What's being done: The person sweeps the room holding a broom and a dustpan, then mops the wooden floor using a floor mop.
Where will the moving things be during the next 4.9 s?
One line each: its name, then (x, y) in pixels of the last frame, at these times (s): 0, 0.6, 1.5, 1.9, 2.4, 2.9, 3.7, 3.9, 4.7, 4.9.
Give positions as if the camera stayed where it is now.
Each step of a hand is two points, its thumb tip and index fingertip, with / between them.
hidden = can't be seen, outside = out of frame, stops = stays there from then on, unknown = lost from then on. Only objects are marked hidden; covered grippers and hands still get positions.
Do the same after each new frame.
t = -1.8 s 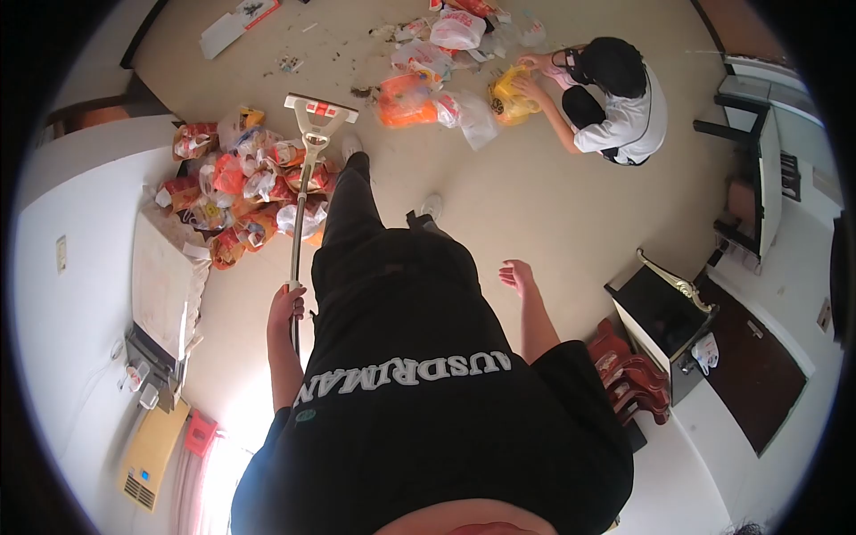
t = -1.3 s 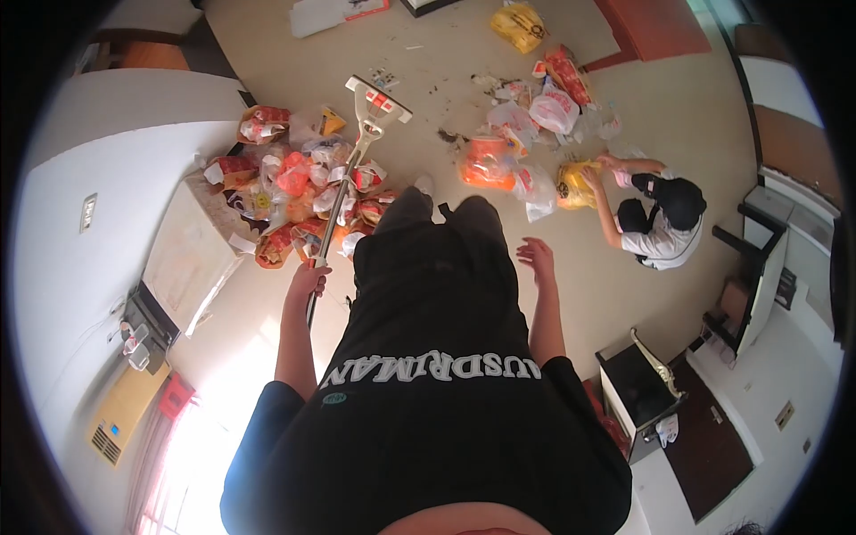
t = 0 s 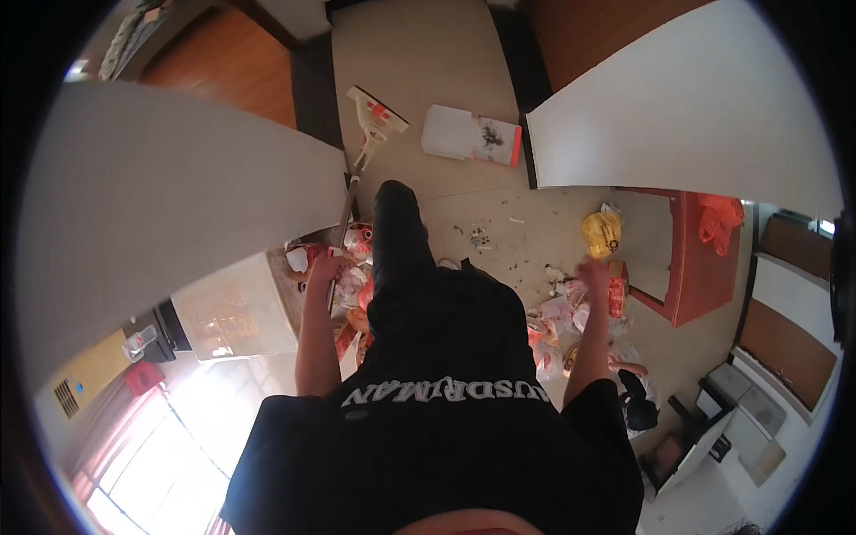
white floor mop with metal pole: (354, 181) (328, 79) (211, 73) (174, 132) (138, 152) (115, 147) (89, 150) (87, 142) (90, 125) (84, 129)
left hand: (347, 261)/(342, 261) (328, 132)/(325, 134) (235, 78)/(231, 82) (187, 141)/(185, 143) (145, 157)/(144, 159) (119, 152)/(118, 156) (90, 161)/(89, 163) (88, 154)/(87, 155) (90, 124)/(89, 125) (88, 129)/(89, 129)
right hand: (586, 263)/(583, 259) (497, 168)/(494, 174) outside (273, 43)/(276, 47) (189, 54)/(193, 55) (142, 83)/(144, 84) (86, 122)/(86, 123) (90, 121)/(90, 123) (74, 144)/(74, 147) (71, 146)/(72, 149)

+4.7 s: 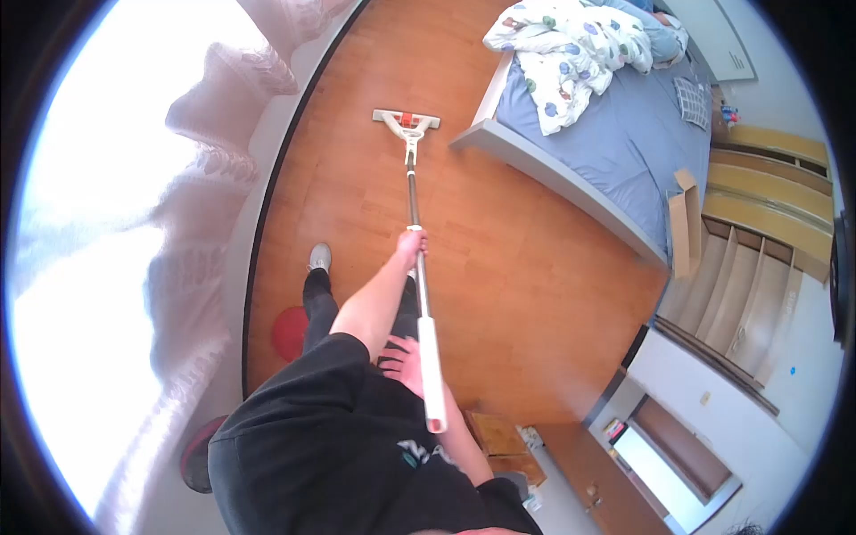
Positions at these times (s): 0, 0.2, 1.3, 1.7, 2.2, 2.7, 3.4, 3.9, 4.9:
white floor mop with metal pole: (416, 225) (403, 236) (443, 25) (434, 106) (442, 1) outside outside outside outside
left hand: (428, 234)/(423, 235) (421, 253)/(418, 254) (340, 139)/(340, 142) (333, 87)/(333, 90) outside outside outside outside unknown
right hand: (414, 341)/(392, 342) (426, 366)/(405, 362) (451, 88)/(448, 109) (439, 219)/(430, 242) (454, 54)/(450, 74) outside outside outside outside

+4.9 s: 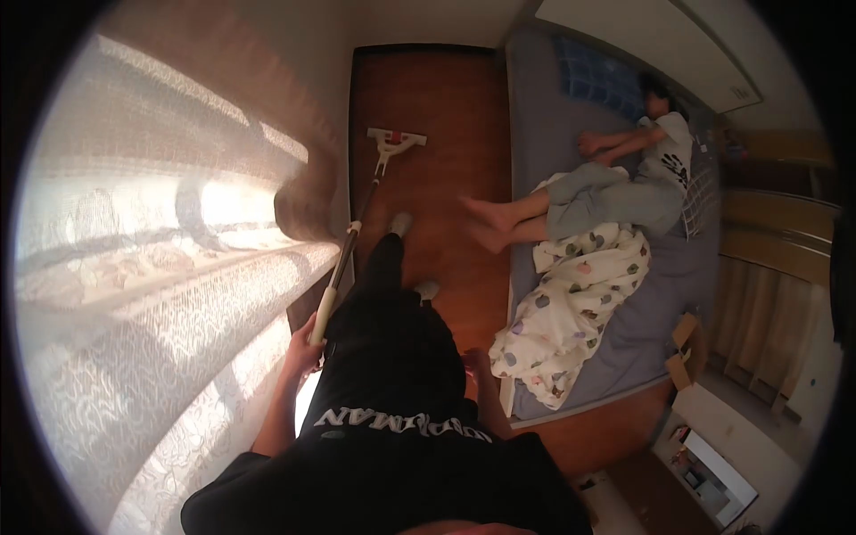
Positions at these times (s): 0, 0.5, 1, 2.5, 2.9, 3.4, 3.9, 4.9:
white floor mop with metal pole: (356, 225) (376, 116) (391, 130) (421, 141) (418, 180) (439, 159) (450, 177) (459, 171)
left hand: (321, 342)/(321, 309) (352, 202)/(346, 188) (369, 213)/(363, 195) (364, 232)/(370, 197) (350, 274)/(355, 244) (369, 235)/(376, 208) (379, 257)/(379, 228) (379, 235)/(382, 208)
right hand: (472, 346)/(467, 349) (465, 305)/(462, 306) (469, 336)/(463, 336) (453, 324)/(448, 325) (462, 309)/(458, 309) (492, 327)/(485, 326) (486, 312)/(479, 310) (490, 337)/(484, 333)

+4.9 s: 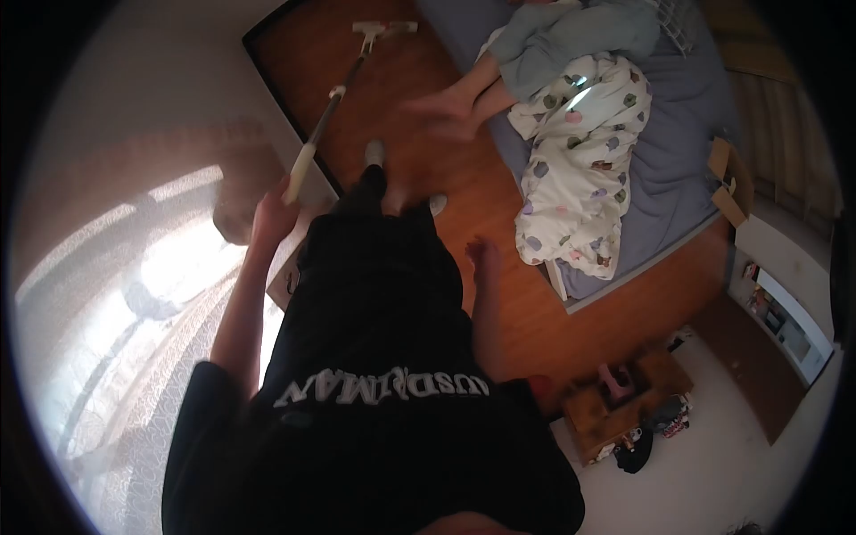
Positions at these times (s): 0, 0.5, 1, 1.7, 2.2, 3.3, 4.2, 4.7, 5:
white floor mop with metal pole: (337, 94) (334, 108) (306, 169) (341, 103) (406, 156) (325, 105) (469, 314) (398, 272) (408, 304)
left hand: (292, 204)/(285, 177) (296, 222)/(289, 195) (287, 303)/(275, 280) (382, 195)/(368, 190) (387, 208)/(391, 203) (334, 232)/(336, 236) (395, 338)/(398, 338) (386, 353)/(389, 351) (400, 352)/(403, 350)
right hand: (483, 237)/(476, 234) (481, 239)/(474, 236) (479, 237)/(473, 234) (407, 184)/(404, 191) (462, 275)/(465, 276) (370, 187)/(375, 189) (526, 398)/(528, 400) (462, 339)/(466, 334) (465, 370)/(469, 362)

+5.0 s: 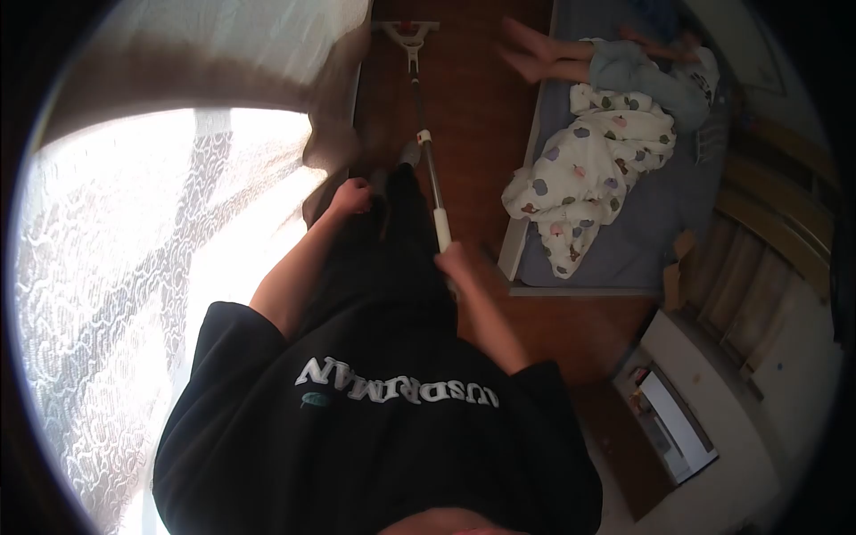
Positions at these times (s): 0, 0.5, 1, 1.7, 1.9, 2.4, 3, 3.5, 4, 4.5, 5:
white floor mop with metal pole: (425, 136) (418, 260) (431, 248) (431, 217) (429, 180) (434, 192) (424, 295) (444, 228) (461, 174) (446, 240) (473, 258)
left hand: (371, 189)/(372, 193) (378, 224)/(379, 227) (371, 211)/(372, 214) (363, 202)/(363, 206) (362, 207)/(362, 210) (359, 214)/(358, 216) (364, 213)/(364, 216) (346, 199)/(348, 202) (380, 213)/(381, 213) (374, 210)/(375, 215) (388, 177)/(388, 181)
right hand: (439, 256)/(444, 252) (446, 394)/(448, 395) (458, 374)/(462, 375) (451, 335)/(453, 338) (444, 288)/(446, 290) (446, 303)/(446, 304) (451, 416)/(451, 414) (455, 351)/(453, 356) (476, 285)/(478, 288) (448, 399)/(450, 403) (453, 379)/(452, 385)

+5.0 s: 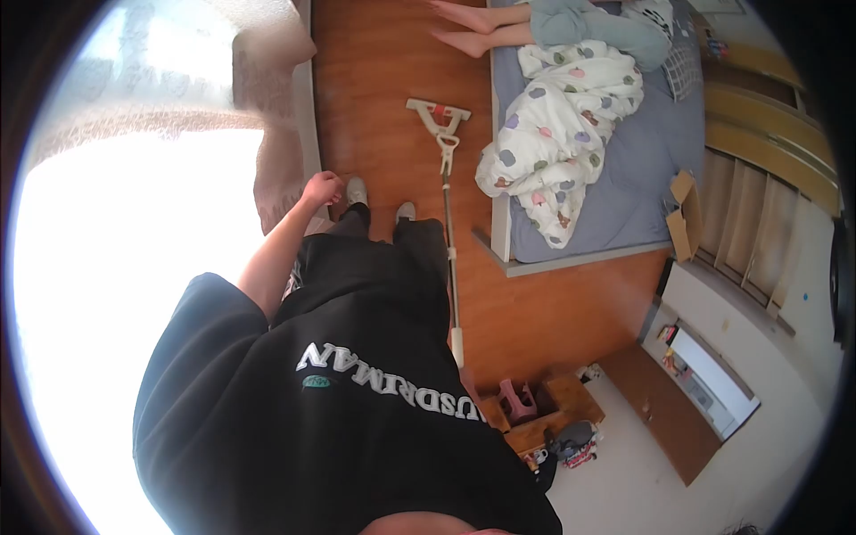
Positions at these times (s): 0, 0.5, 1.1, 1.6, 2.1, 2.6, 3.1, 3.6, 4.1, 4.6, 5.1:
white floor mop with metal pole: (451, 243) (478, 155) (463, 101) (445, 258) (416, 173) (359, 94) (444, 227) (488, 316) (481, 285) (524, 293) (536, 319)
left hand: (339, 182)/(341, 185) (335, 265)/(336, 268) (385, 319)/(385, 319) (375, 329)/(377, 329) (364, 337)/(368, 335) (402, 371)/(403, 367) (401, 359)/(403, 355) (430, 378)/(432, 376) (447, 388)/(451, 386) (519, 373)/(520, 370) (526, 378)/(527, 375)
right hand: (454, 371)/(453, 377) (491, 264)/(491, 267) (459, 192)/(459, 193) (489, 351)/(490, 351) (462, 277)/(463, 280) (367, 182)/(377, 180) (516, 306)/(518, 307) (597, 364)/(601, 362) (584, 304)/(586, 298) (617, 303)/(620, 302) (624, 325)/(626, 323)

